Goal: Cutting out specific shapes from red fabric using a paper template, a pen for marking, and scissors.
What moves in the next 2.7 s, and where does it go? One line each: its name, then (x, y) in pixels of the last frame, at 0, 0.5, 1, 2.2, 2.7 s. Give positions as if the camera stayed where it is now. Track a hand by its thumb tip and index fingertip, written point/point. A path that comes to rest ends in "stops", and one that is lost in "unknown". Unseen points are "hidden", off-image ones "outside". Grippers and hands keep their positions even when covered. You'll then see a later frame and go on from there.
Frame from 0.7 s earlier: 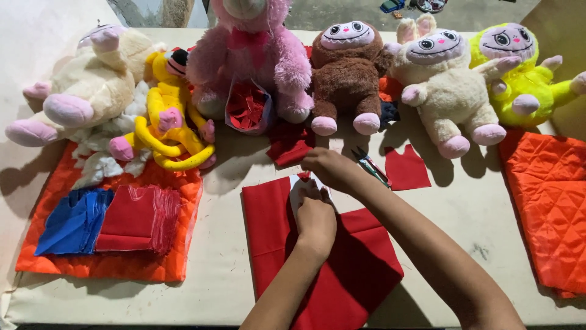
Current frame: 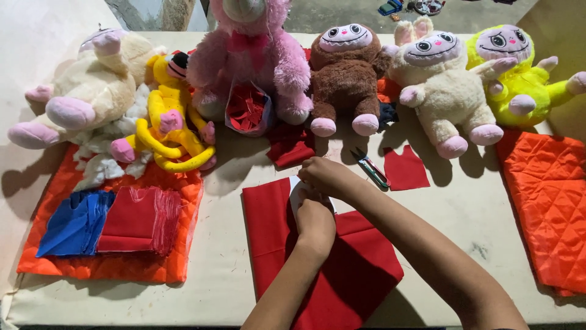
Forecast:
small red fabric scrap: (301, 176) (300, 176) hidden hidden (297, 162)
left hand: (320, 215)/(321, 222) (322, 214)/(319, 210) (321, 213)/(323, 189) stops
right hand: (309, 182)/(309, 184) (306, 176)/(304, 178) (309, 175)/(307, 181) (302, 174)/(300, 176) (299, 160)/(291, 157)

